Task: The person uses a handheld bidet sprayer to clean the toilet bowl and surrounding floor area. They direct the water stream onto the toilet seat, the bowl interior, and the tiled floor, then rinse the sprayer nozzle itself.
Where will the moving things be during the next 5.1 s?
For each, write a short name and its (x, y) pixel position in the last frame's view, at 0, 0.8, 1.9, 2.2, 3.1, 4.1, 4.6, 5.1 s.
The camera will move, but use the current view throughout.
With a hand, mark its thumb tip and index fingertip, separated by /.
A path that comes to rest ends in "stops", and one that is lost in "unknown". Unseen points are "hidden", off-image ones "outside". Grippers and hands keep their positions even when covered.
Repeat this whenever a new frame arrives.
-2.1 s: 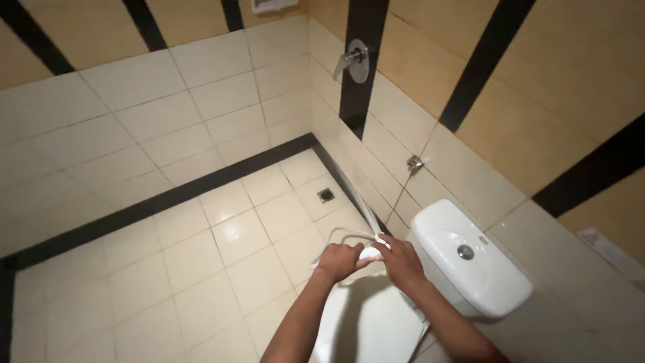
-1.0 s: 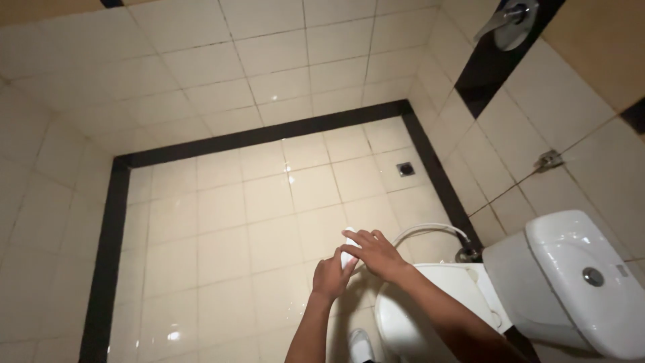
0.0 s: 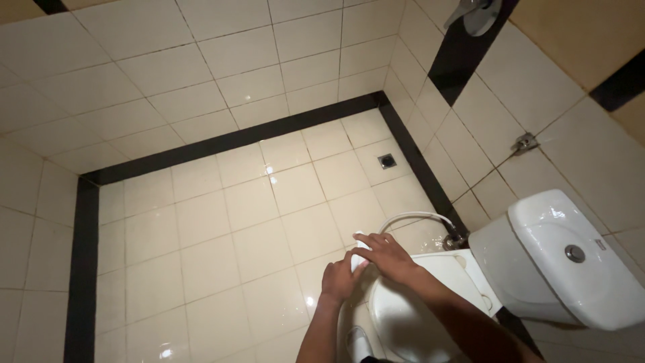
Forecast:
white handheld bidet sprayer with hose: (359, 254) (367, 241) (420, 261) (417, 261) (385, 272) (436, 253) (482, 217) (496, 201)
left hand: (367, 263)/(356, 251) (383, 245)/(374, 245) (436, 270)/(412, 251) (417, 270)/(411, 252) (380, 283)/(376, 267) (438, 261)/(435, 250) (482, 227)/(483, 205) (506, 221)/(509, 190)
right hand: (372, 260)/(353, 250) (384, 265)/(372, 237) (426, 265)/(413, 260) (414, 267)/(403, 254) (396, 289)/(379, 268) (443, 270)/(437, 252) (481, 234)/(480, 223) (493, 221)/(490, 208)

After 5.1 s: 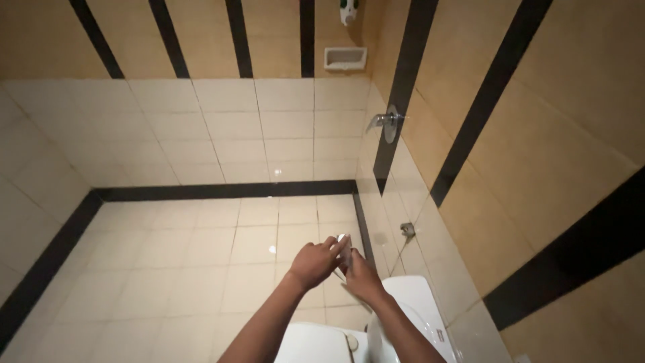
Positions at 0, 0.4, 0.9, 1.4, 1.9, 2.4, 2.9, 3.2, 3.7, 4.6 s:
white handheld bidet sprayer with hose: (344, 248) (321, 242) (305, 225) (301, 237) (299, 242) (276, 255) (289, 259) (285, 270) (284, 297) (308, 355)
left hand: (341, 263)/(347, 238) (314, 258)/(320, 231) (300, 244)/(303, 215) (299, 252)/(299, 225) (294, 259)/(295, 233) (276, 273)/(273, 245) (293, 273)/(287, 249) (293, 287)/(282, 263) (293, 314)/(281, 292) outside/(295, 346)
right hand: (345, 268)/(348, 257) (325, 260)/(326, 249) (314, 242)/(311, 231) (310, 251)/(309, 243) (308, 254)/(303, 244) (292, 265)/(281, 256) (305, 265)/(290, 258) (300, 279)/(288, 273) (299, 307)/(290, 303) outside/(313, 354)

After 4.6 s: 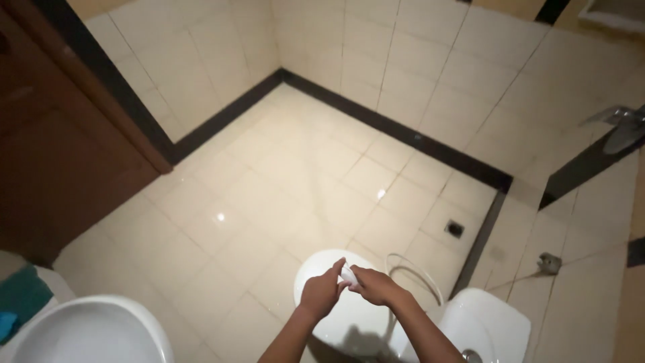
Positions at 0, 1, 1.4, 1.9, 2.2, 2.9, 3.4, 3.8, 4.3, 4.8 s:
white handheld bidet sprayer with hose: (348, 274) (324, 263) (315, 237) (324, 211) (329, 182) (372, 127) (411, 151) (439, 196) (524, 237) (577, 266)
left hand: (347, 284)/(342, 260) (321, 269)/(322, 249) (311, 243)/(313, 224) (309, 224)/(315, 206) (314, 199)/(323, 182) (360, 135)/(370, 118) (398, 146)/(419, 137) (426, 188)/(452, 182) (517, 225)/(537, 229) (571, 255)/(588, 258)
right hand: (348, 289)/(353, 277) (327, 274)/(330, 259) (314, 248)/(321, 237) (324, 221)/(329, 215) (326, 192)/(332, 185) (364, 133)/(374, 131) (401, 156)/(411, 155) (427, 195)/(444, 208) (516, 238)/(537, 247) (573, 276)/(593, 271)

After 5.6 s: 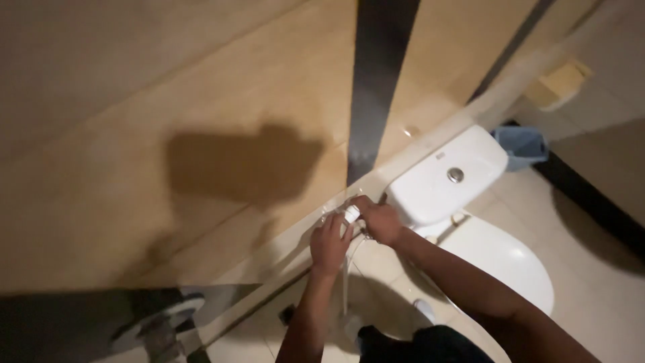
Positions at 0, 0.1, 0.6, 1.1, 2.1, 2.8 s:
white handheld bidet sprayer with hose: (351, 215) (351, 218) (352, 217) (353, 227) (379, 274) (379, 274)
left hand: (352, 226)/(343, 215) (355, 229)/(348, 221) (355, 227)/(346, 215) (353, 269)/(342, 237) outside outside
right hand: (363, 220)/(352, 205) (363, 219)/(353, 207) (361, 227)/(357, 204) (355, 269)/(351, 230) outside outside

